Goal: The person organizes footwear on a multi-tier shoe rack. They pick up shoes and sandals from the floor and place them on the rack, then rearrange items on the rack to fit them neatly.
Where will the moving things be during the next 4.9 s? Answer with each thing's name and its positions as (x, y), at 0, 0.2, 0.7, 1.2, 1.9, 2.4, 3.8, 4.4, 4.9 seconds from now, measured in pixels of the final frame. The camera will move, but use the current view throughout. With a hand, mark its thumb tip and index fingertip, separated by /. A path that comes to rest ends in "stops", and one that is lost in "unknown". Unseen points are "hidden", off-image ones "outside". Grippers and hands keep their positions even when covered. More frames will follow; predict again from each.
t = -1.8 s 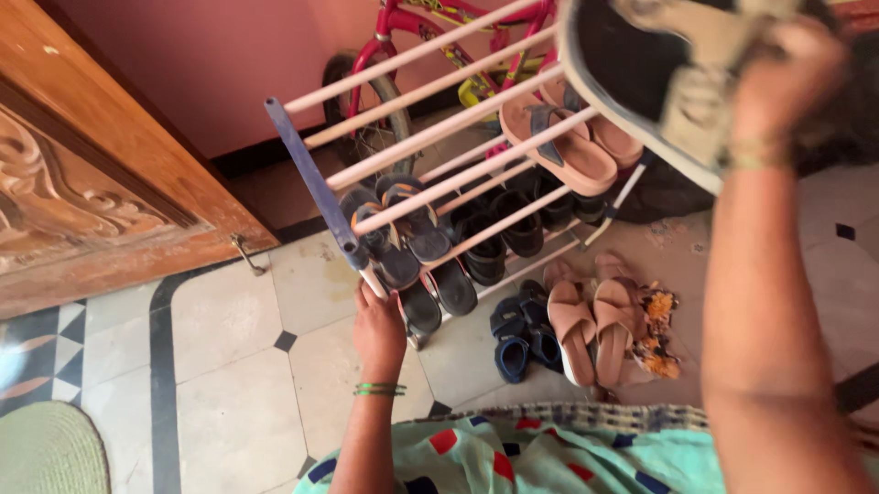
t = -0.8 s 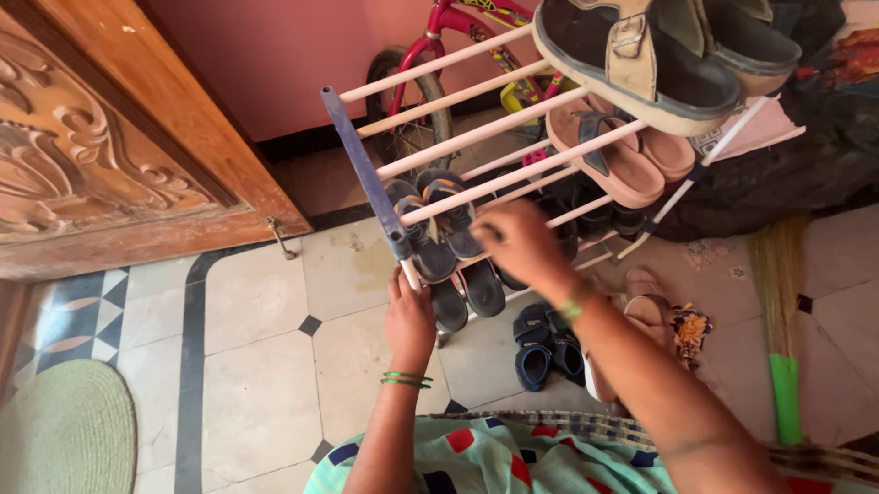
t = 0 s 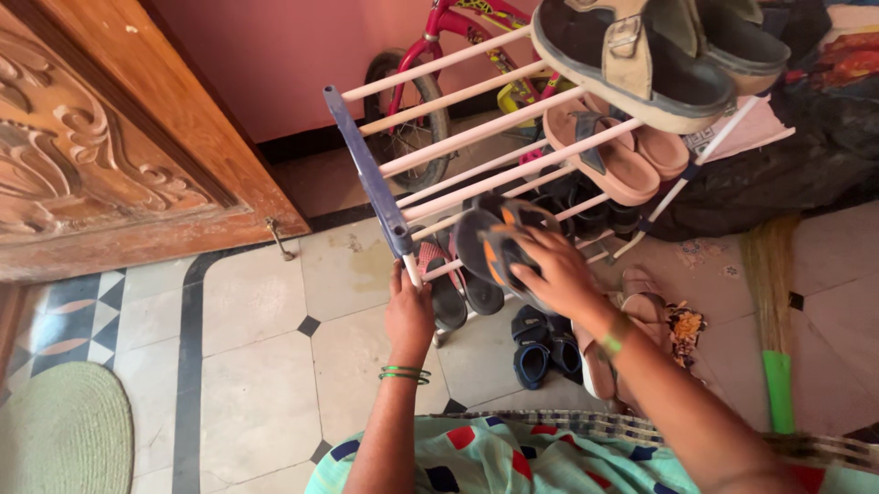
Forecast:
pair of navy flip-flops with orange straps: (508, 247) (531, 280) (401, 110) (398, 125) (406, 127) stops
pair of peach flip-flops with blue straps: (614, 150) (614, 150) (614, 150) (614, 150) (611, 154) (616, 167) (551, 77) stops
right hand: (516, 270)/(513, 234) (549, 300)/(543, 259) (397, 155)/(410, 103) (406, 185)/(410, 134) (607, 143)/(615, 127) (620, 163)/(619, 157) (519, 111)/(521, 68) (630, 299)/(624, 292) (593, 420)/(600, 413)

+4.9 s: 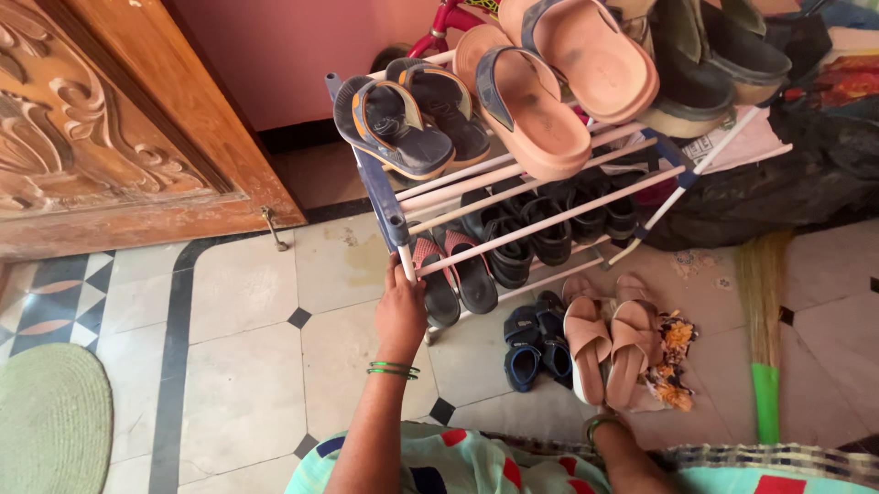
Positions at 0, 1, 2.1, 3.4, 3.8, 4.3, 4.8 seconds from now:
pair of pink cross-strap slides: (610, 351) (613, 347) (648, 270) (441, 224) stops
left hand: (423, 282)/(405, 270) (414, 289)/(401, 271) (419, 285)/(396, 257) (453, 285)/(404, 247) (452, 280)/(400, 252) (423, 283)/(391, 259) (417, 285)/(396, 262)
right hand: (581, 425)/(588, 419) (590, 363)/(597, 360) (641, 277)/(652, 266) (471, 210)/(473, 177) (466, 225)/(481, 190) (566, 299)/(579, 289) (601, 356)/(617, 349)

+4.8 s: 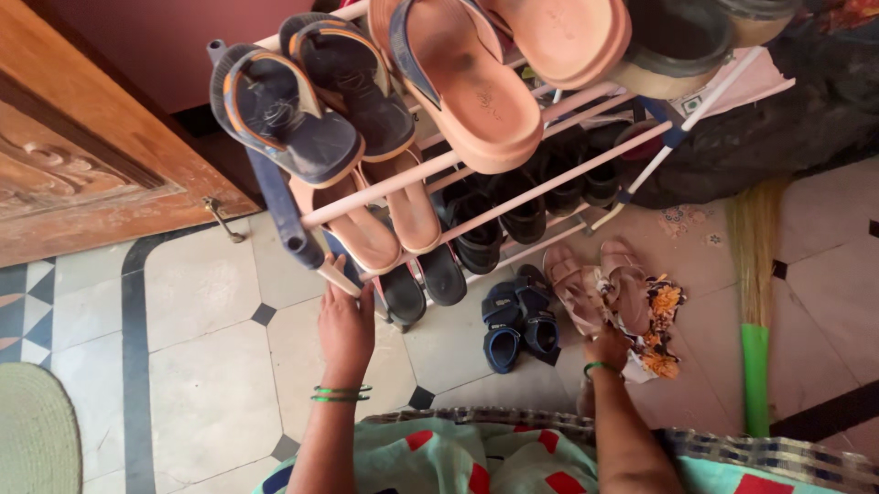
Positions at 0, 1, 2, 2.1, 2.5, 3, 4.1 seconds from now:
pair of mauve strappy sandals: (597, 285) (588, 274) (573, 284) (574, 284) (620, 260) (597, 203) (484, 182)
left hand: (367, 285)/(341, 261) (362, 290)/(337, 263) (362, 293)/(337, 268) (363, 293)/(336, 268) (371, 286)/(346, 264) (379, 283)/(348, 257) (383, 285)/(357, 253)
right hand: (585, 330)/(602, 321) (583, 292)/(595, 267) (564, 285)/(563, 274) (572, 284)/(568, 275) (633, 269)/(641, 256) (627, 197)/(625, 179) (517, 143)/(526, 121)

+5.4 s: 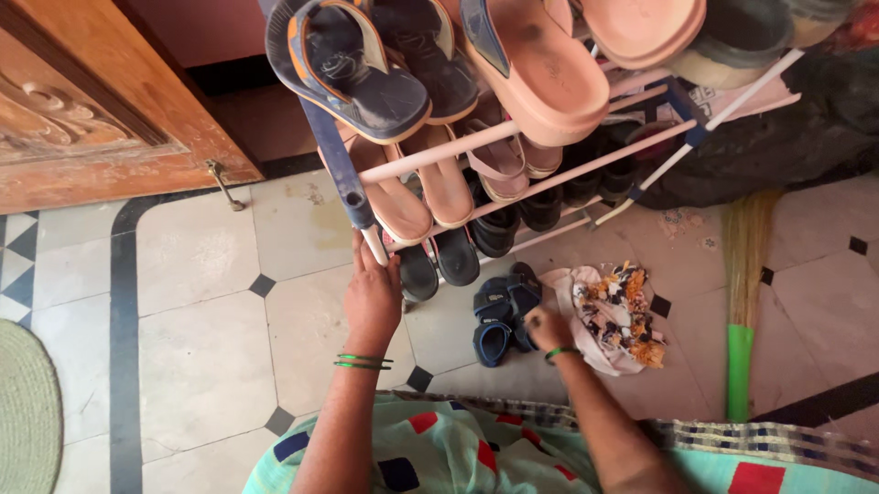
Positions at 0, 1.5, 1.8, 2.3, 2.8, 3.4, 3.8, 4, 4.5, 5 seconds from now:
pair of small blue sandals: (505, 316) (606, 266) (693, 144) (637, 103) (630, 113) stops
pair of black flip-flops with pink straps: (437, 263) (437, 263) (437, 263) (437, 263) (437, 263) (427, 271) (452, 275) (486, 337) (492, 360) (492, 360)
pair of black shoes: (514, 217) (514, 217) (514, 217) (514, 217) (514, 217) (514, 217) (514, 217) (514, 217) (515, 219) (507, 251)
right hand: (523, 314)/(523, 310) (603, 257)/(614, 258) (721, 160)/(734, 168) (637, 102)/(662, 107) (637, 137)/(652, 118) (419, 256)/(422, 234) (459, 314)/(468, 296) (487, 368)/(490, 352) (501, 239)/(518, 206) (489, 309)/(514, 290)

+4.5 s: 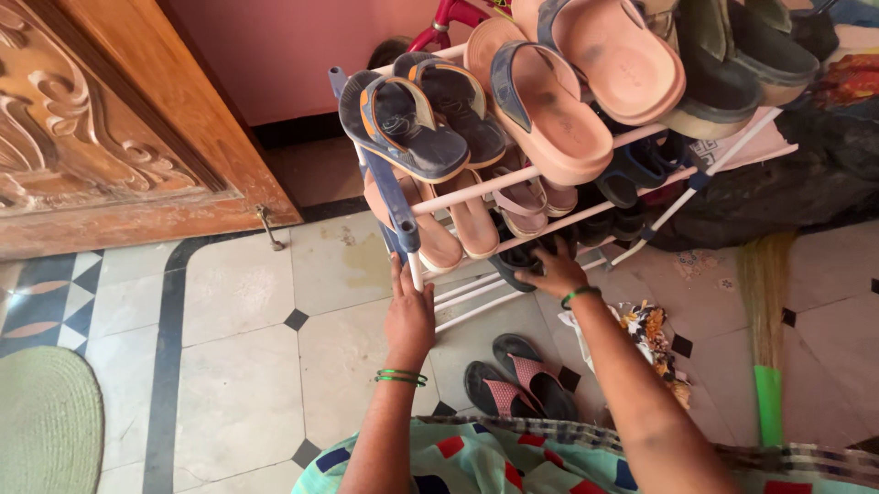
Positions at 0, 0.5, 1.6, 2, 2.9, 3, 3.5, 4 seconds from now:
pair of black shoes: (533, 258) (526, 288) (547, 366) stops
pair of black shoes: (610, 226) (610, 226) (593, 223) (593, 241) (616, 349) stops
white and blue shoe rack: (532, 196) (532, 196) (532, 196) (532, 196) (524, 194) (520, 194) (503, 204) (533, 211)
left hand: (432, 287)/(406, 262) (431, 287)/(404, 262) (416, 282)/(401, 260) (417, 282)/(403, 261) (396, 284)/(364, 248) (392, 281)/(361, 246) (367, 271)/(338, 256) (402, 270)/(356, 251)
right hand: (520, 277)/(536, 247) (509, 344)/(533, 326) (581, 241)/(594, 215) (568, 264)/(588, 252) (682, 169)/(708, 156) (684, 166)/(685, 164) (672, 194)/(679, 193) (707, 202)/(749, 173)

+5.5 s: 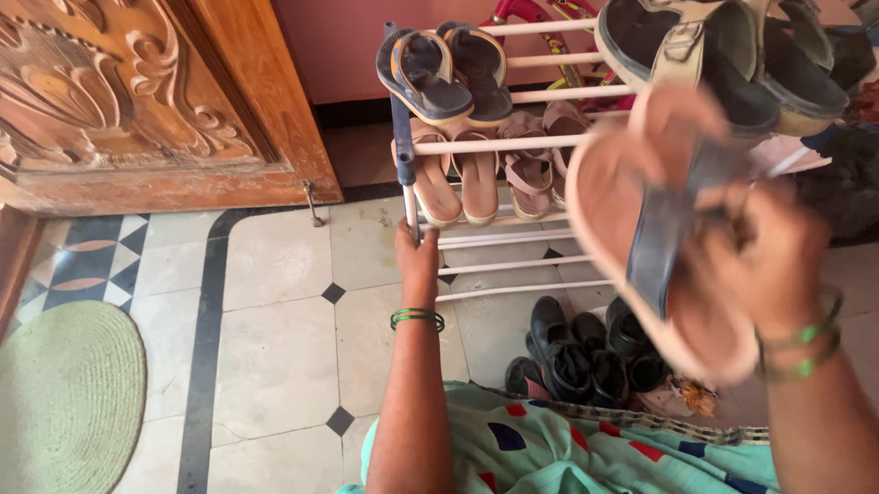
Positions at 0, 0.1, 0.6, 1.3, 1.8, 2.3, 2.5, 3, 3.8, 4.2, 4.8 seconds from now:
pair of tan buckle sandals: (725, 58) (725, 58) (725, 58) (725, 58) (725, 58) (725, 58) (725, 58) (725, 58) (725, 58) (699, 53) (782, 91)
pair of navy flip-flops with orange straps: (444, 73) (444, 73) (444, 73) (444, 73) (434, 63) (454, 56) (558, 182) (551, 263) (523, 233) stops
pair of peach flip-flops with blue straps: (659, 226) (642, 298) (483, 286) (452, 255) (452, 245) stops
left hand: (434, 228)/(410, 215) (431, 222)/(410, 213) (411, 218)/(408, 211) (407, 218)/(401, 206) (432, 223)/(406, 203) (429, 227)/(405, 204) (425, 228)/(405, 206) (423, 233)/(392, 212) (407, 224)/(404, 222) (408, 226)/(402, 221) (407, 233)/(402, 218)
right hand: (706, 220)/(708, 202) (675, 293)/(670, 270) (499, 267)/(502, 256) (454, 262)/(455, 250) (428, 86)/(445, 72) (443, 56)/(452, 22) (576, 191)/(559, 157) (538, 268)/(547, 233) (529, 282)/(528, 266) (714, 61)/(731, 48) (792, 131)/(827, 83)

